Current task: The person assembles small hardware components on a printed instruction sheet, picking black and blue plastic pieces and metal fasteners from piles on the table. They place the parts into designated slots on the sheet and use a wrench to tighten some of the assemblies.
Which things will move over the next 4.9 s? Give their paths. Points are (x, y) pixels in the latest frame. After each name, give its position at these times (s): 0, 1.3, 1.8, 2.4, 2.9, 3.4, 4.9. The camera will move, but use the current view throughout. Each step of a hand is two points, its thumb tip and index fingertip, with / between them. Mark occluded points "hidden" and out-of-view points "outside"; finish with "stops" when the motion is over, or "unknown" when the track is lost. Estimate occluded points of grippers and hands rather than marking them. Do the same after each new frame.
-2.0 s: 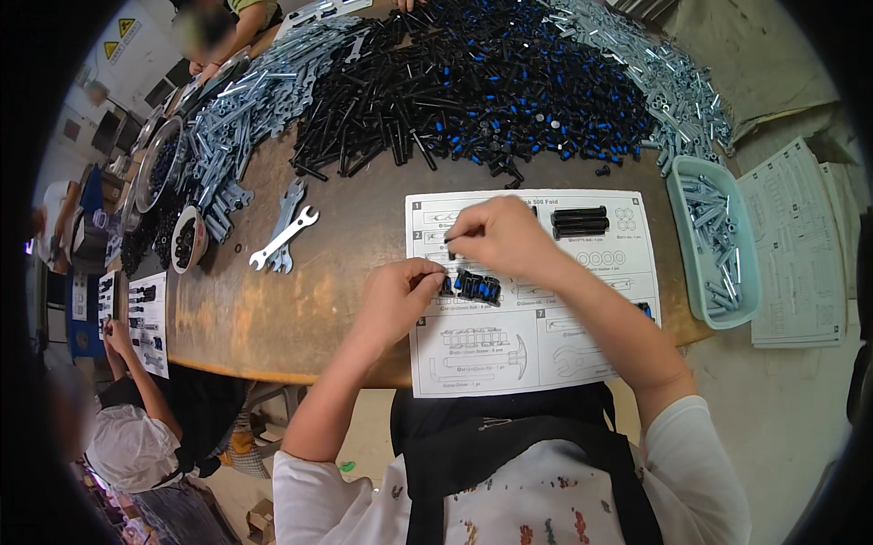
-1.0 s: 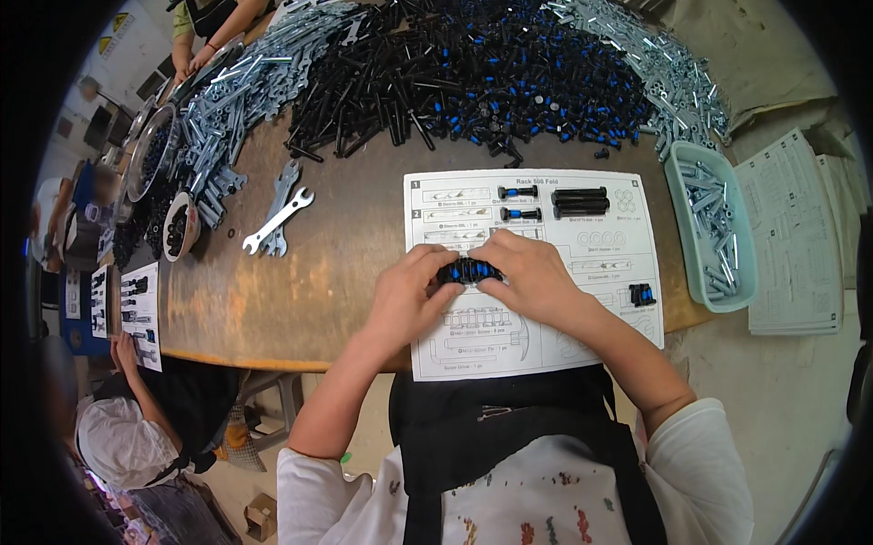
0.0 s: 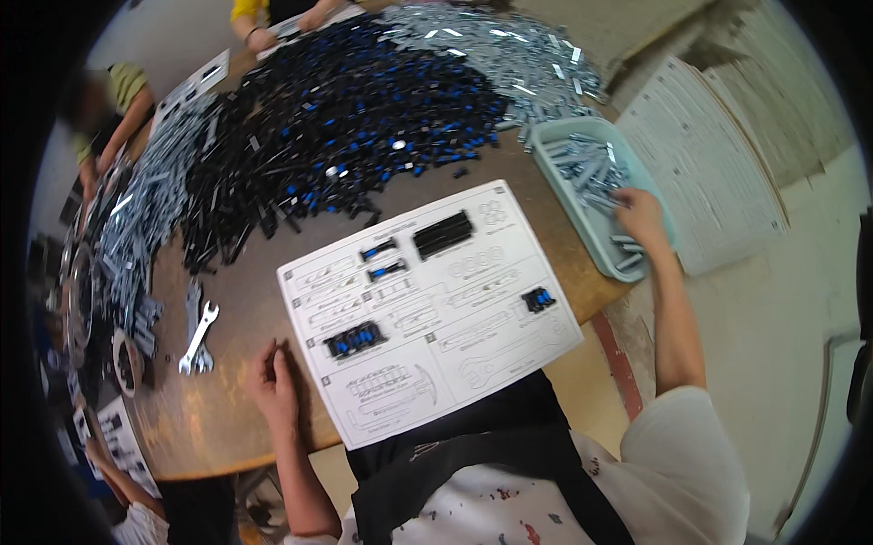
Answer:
bunch of long silver sleeves: (612, 202) (338, 310) stops
bunch of short silver sleeves: hidden (511, 126) (489, 173) (440, 275) (418, 308) stops
left hand: (277, 353)/(274, 340) (278, 356)/(278, 348) (278, 356)/(279, 349) (297, 342)/(294, 331) (412, 332)/(404, 325) (372, 338)/(357, 326) (272, 330)/(277, 333)
right hand: (618, 210)/(612, 197) (521, 129)/(512, 117) (515, 128)/(515, 131) (462, 274)/(460, 261) (436, 297)/(421, 286) (453, 244)/(445, 232) (484, 236)/(463, 223)

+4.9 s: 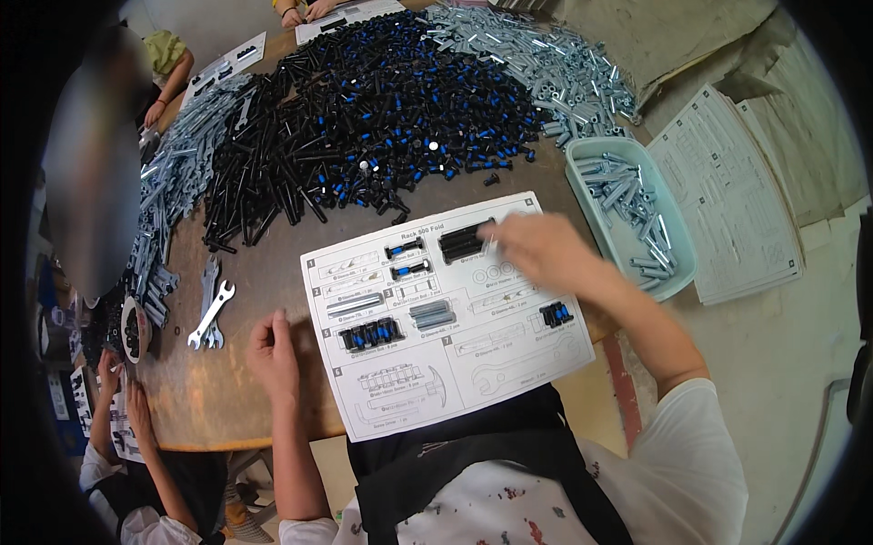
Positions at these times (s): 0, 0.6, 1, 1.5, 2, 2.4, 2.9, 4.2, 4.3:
bunch of silver sleeves: (488, 243) (514, 293) stops
bunch of silver sleeves: hidden hidden hidden hidden hidden (472, 301) (485, 329) (489, 337) (489, 337)
left hand: (287, 315)/(292, 318) (494, 310)/(492, 296) (417, 293)/(409, 280) (295, 308)/(298, 313) (297, 303)/(296, 306) (294, 299)/(297, 304) (465, 347)/(459, 327) (388, 316)/(372, 289) (368, 310)/(351, 285)
right hand: (510, 245)/(491, 230) (535, 292)/(527, 279) (556, 209)/(550, 194) (558, 140)/(555, 133) (563, 131)/(563, 126) (484, 298)/(475, 283) (509, 338)/(503, 329) (481, 319)/(463, 296) (487, 317)/(470, 293)

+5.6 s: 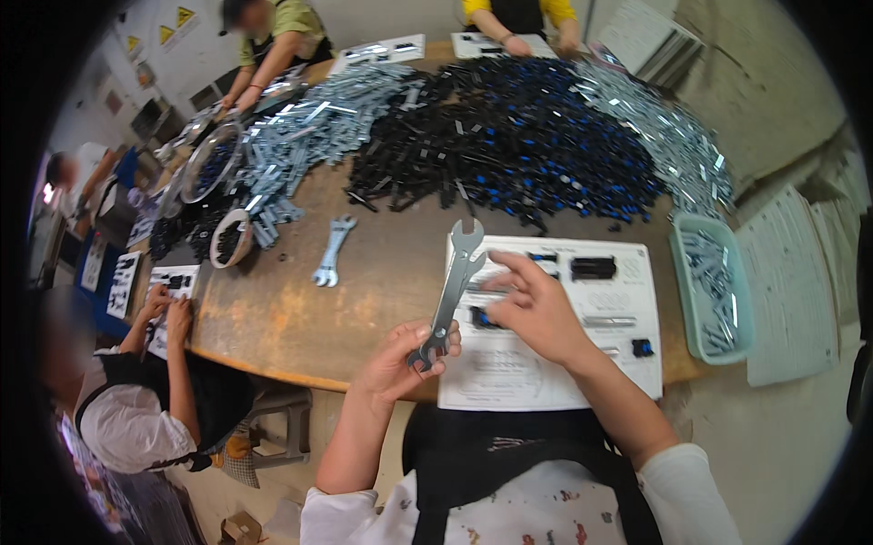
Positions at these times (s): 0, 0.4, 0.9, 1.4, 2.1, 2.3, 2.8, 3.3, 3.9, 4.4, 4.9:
printed instruction sheet: (552, 324) (552, 324) (552, 324) (552, 324) (552, 324) (552, 324) (552, 324) (552, 324) (550, 322) (533, 325) (429, 350)
flat silver double-ended wrench: (449, 293) (514, 324) (543, 336) (609, 389) (583, 383) (589, 383) (596, 383) stops
flat silver double-ended wrench: (449, 296) (518, 326) (596, 380) (597, 383) (586, 385) (592, 385) stops
left hand: (422, 323)/(451, 324) (479, 339)/(503, 347) (528, 348)/(544, 357) (599, 409)/(603, 425) (557, 403)/(552, 376) (564, 400)/(557, 376) (570, 399)/(565, 373) (548, 388)/(543, 366) (434, 395)/(435, 395) (435, 422)/(428, 396) (346, 444)/(328, 413)
right hand: (488, 310)/(490, 258) (551, 284)/(550, 277) (632, 372)/(636, 368) (613, 398)/(602, 380) (612, 389)/(604, 369) (632, 391)/(627, 372) (641, 390)/(642, 374) (661, 279)/(657, 266) (642, 246)/(641, 245) (639, 254)/(630, 253) (538, 248)/(527, 248)

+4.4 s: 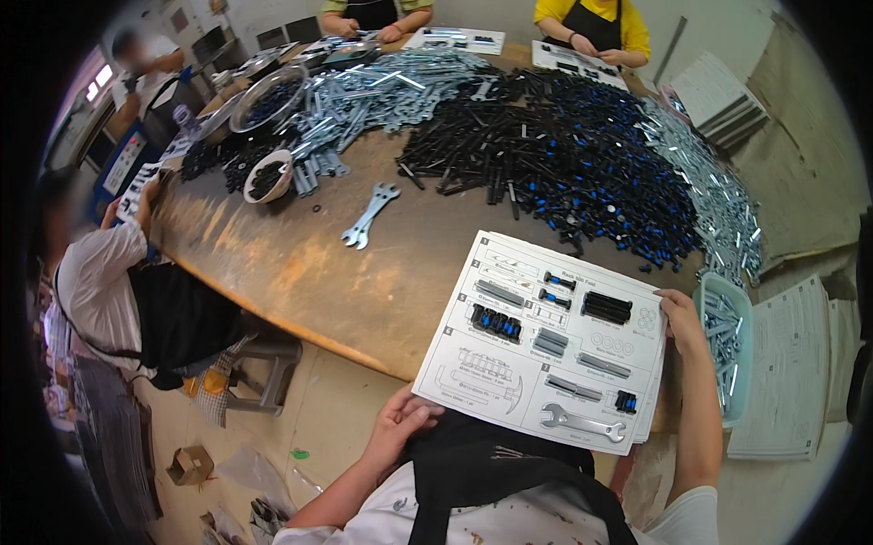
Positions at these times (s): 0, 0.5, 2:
printed instruction sheet: (546, 341) (437, 336) (327, 310)
left hand: (424, 409)/(424, 382) (329, 405)/(319, 371) (226, 365)/(241, 344)
right hand: (663, 302)/(654, 299) (571, 267)/(561, 265) (424, 239)/(426, 230)

